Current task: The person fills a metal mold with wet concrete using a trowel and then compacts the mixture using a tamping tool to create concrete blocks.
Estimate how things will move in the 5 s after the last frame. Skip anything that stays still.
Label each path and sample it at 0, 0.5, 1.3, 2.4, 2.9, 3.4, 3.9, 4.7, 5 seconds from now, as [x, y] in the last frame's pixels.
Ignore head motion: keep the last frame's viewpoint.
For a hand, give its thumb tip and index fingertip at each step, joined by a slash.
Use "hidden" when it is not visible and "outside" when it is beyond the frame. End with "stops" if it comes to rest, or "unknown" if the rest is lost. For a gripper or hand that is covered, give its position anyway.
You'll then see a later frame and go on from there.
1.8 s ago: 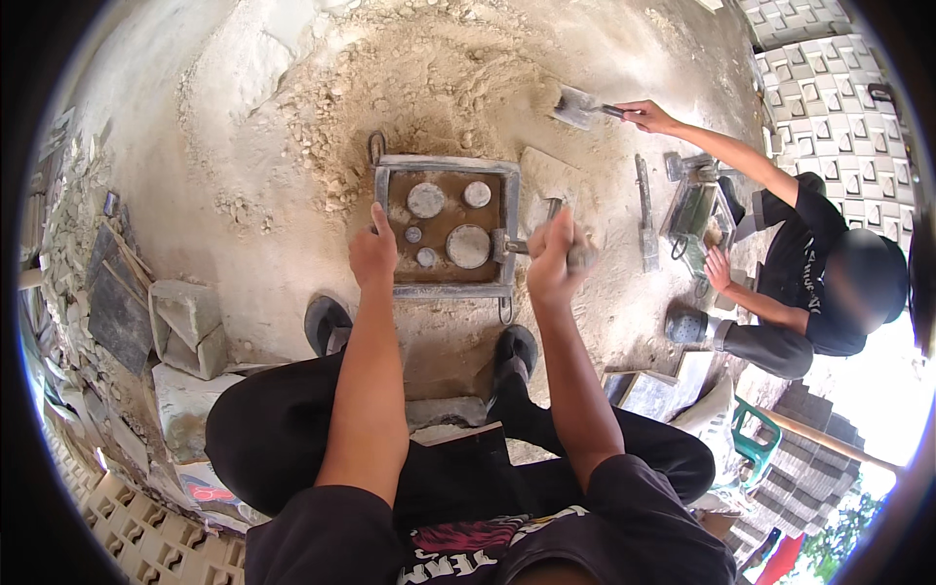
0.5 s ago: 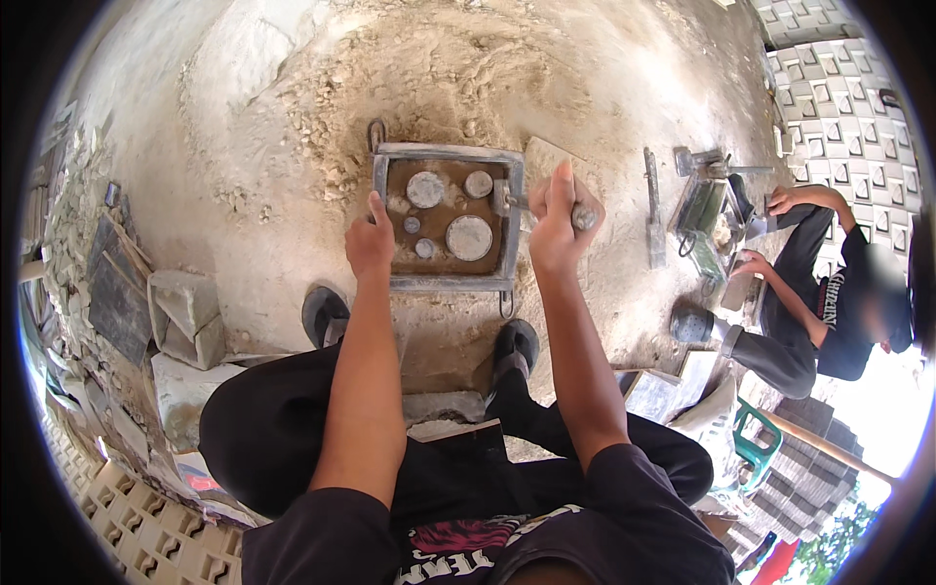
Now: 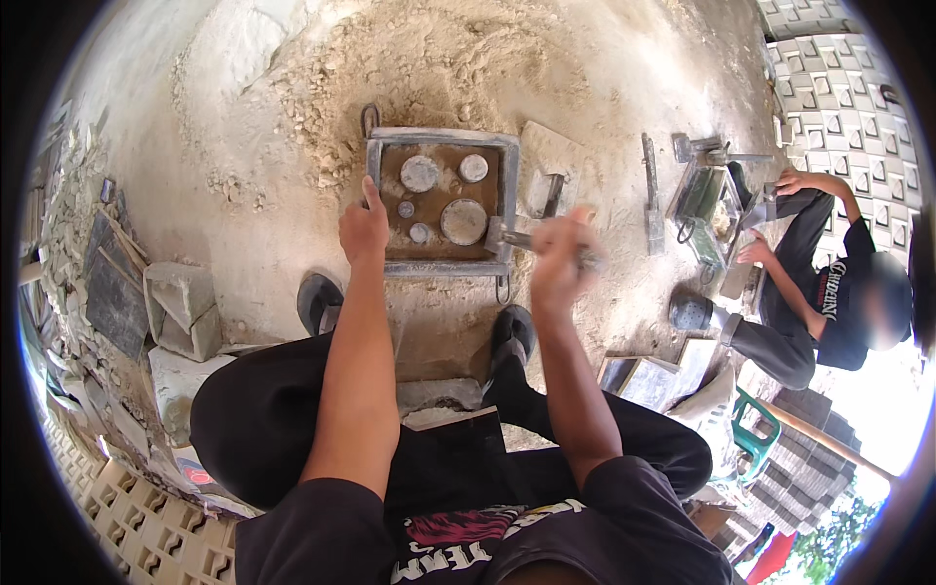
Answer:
metal tamping tool: [541, 246] [537, 267] [540, 237] [558, 156] [552, 180] [574, 208] [562, 216] [564, 225] [557, 213]
right hand: [582, 212]/[555, 249] [569, 238]/[540, 278] [549, 206]/[535, 243] [556, 117]/[549, 152] [552, 135]/[545, 171] [575, 162]/[560, 200] [586, 175]/[567, 215] [594, 182]/[572, 221] [600, 174]/[574, 218]

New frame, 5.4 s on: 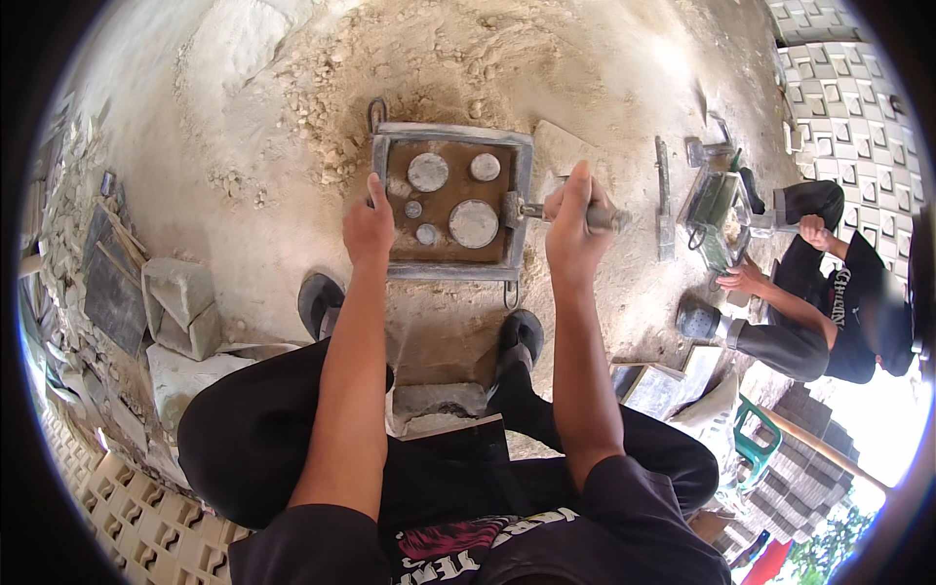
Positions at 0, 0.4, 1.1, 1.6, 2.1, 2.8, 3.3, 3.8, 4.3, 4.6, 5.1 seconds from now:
metal tamping tool: [562, 214] [563, 259] [550, 268] [552, 250] [553, 219] [577, 183] [574, 150] [560, 145] [549, 143] [567, 134] [558, 142]
right hand: [595, 171]/[575, 220] [617, 225]/[577, 269] [584, 241]/[554, 273] [606, 222]/[571, 255] [615, 181]/[576, 222] [645, 142]/[605, 188] [623, 93]/[595, 141] [591, 85]/[579, 138] [565, 89]/[551, 136] [598, 82]/[580, 126] [575, 94]/[557, 131]

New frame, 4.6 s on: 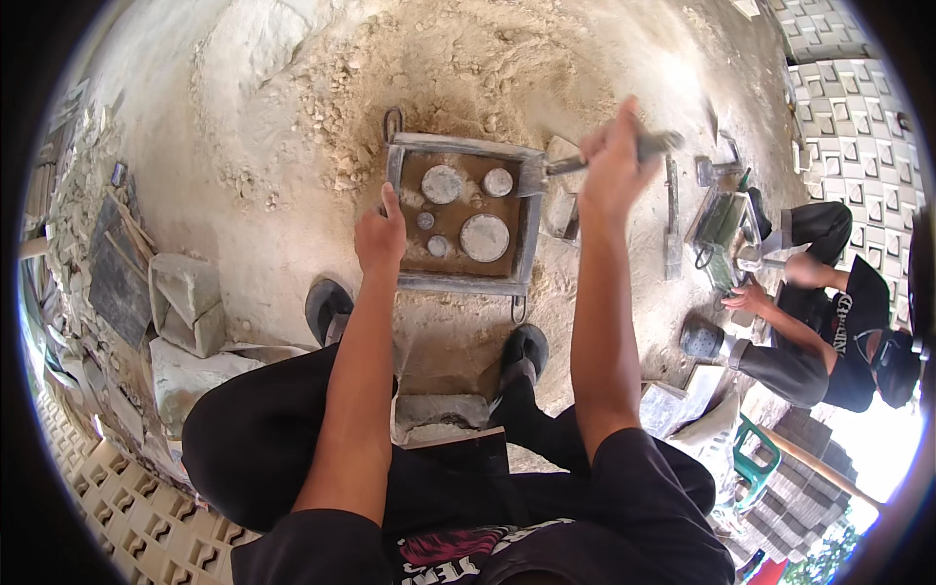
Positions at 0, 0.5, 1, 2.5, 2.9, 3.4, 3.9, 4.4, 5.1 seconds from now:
metal tamping tool: [595, 158] [586, 165] [586, 160] [574, 152] [567, 159] [574, 176] [573, 202] [589, 228] [573, 253]
right hand: [628, 108]/[609, 150] [606, 118]/[586, 154] [597, 116]/[584, 160] [605, 100]/[590, 145] [584, 97]/[576, 145] [612, 113]/[595, 168] [607, 148]/[579, 203] [615, 176]/[589, 228] [604, 213]/[578, 256]

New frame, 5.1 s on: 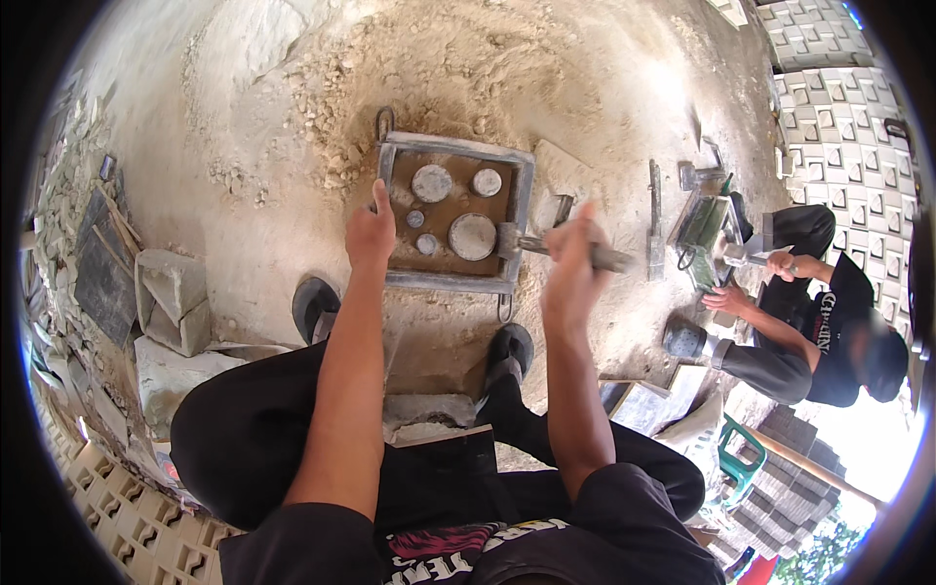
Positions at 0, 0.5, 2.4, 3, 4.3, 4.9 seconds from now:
metal tamping tool: [559, 249] [543, 290] [558, 258] [561, 223] [568, 218] [562, 236]
right hand: [589, 210]/[564, 252] [553, 255]/[534, 294] [604, 230]/[576, 264] [575, 173]/[560, 208] [584, 182]/[572, 222] [581, 197]/[564, 240]

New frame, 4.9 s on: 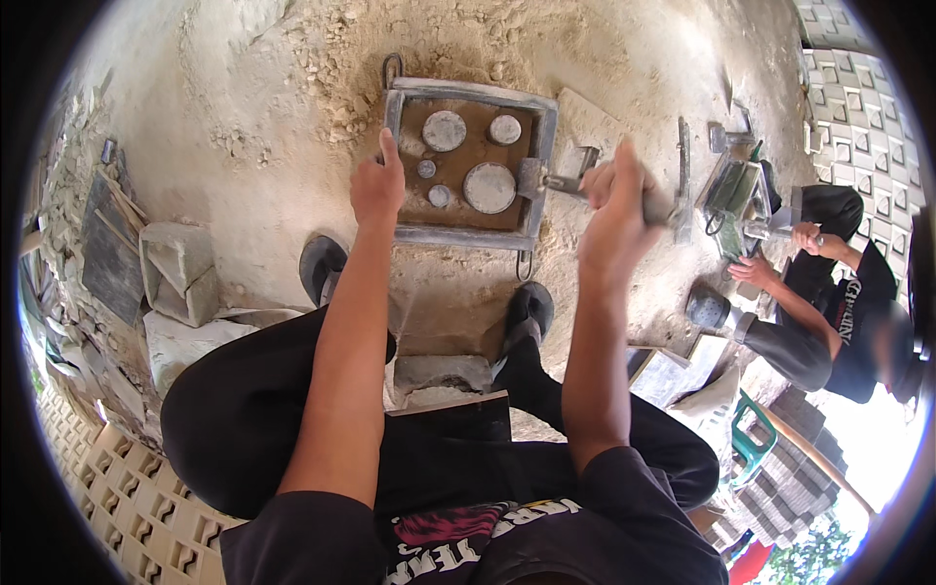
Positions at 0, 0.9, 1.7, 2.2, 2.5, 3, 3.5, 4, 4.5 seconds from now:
metal tamping tool: [591, 190] [559, 257] [576, 233] [600, 195] [612, 187] [604, 156] [619, 148] [607, 140] [595, 144]
right hand: [612, 147]/[592, 195] [570, 224]/[562, 262] [616, 204]/[589, 238] [638, 159]/[622, 206] [652, 150]/[636, 191] [643, 117]/[634, 166] [657, 102]/[644, 156] [643, 95]/[629, 138] [611, 100]/[600, 139]

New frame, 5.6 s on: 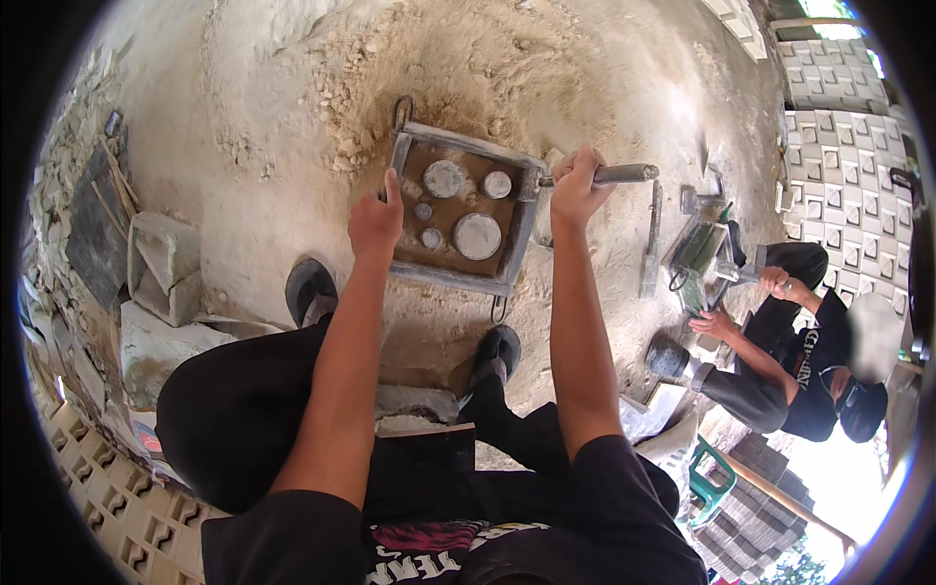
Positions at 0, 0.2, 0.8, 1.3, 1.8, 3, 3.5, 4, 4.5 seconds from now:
metal tamping tool: [585, 177] [600, 181] [559, 218] [586, 238] [560, 263] [536, 209] [566, 226] [551, 215] [539, 218]
right hand: [593, 140]/[583, 167] [606, 143]/[599, 173] [561, 186]/[549, 215] [577, 197]/[559, 230] [552, 223]/[535, 250] [533, 192]/[538, 221] [556, 212]/[569, 227] [542, 215]/[555, 220] [532, 192]/[541, 220]

